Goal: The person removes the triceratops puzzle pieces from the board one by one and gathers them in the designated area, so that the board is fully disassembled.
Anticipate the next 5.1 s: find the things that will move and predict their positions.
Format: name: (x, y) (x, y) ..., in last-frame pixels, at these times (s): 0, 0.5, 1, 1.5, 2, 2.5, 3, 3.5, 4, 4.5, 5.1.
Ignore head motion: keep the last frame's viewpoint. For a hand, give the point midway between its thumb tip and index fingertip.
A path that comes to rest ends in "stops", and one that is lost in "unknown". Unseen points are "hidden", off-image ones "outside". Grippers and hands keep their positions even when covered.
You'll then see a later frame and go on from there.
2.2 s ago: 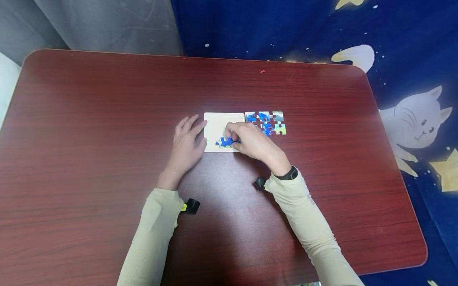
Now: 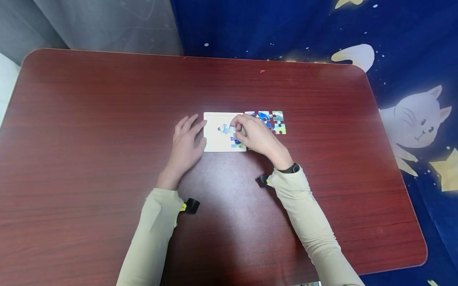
mostly blue puzzle edge piece: (227, 130) (226, 130) (229, 129) (259, 126) (269, 138) (271, 141) stops
right hand: (230, 129) (229, 129) (233, 126) (263, 125) (271, 138) (273, 140) (271, 143) (271, 143) (271, 143) (263, 137) (235, 144)

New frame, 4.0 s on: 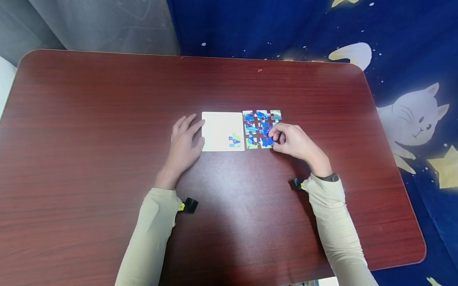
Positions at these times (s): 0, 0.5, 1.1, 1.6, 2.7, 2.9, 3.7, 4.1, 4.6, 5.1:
green and blue puzzle corner piece: (235, 141) (235, 141) (235, 141) (235, 140) (228, 143) (228, 143) (230, 144) (261, 137) (282, 141) (281, 142)
right hand: (269, 142) (261, 136) (233, 143) (234, 144) (227, 150) (227, 150) (228, 146) (259, 141) (281, 142) (280, 144)

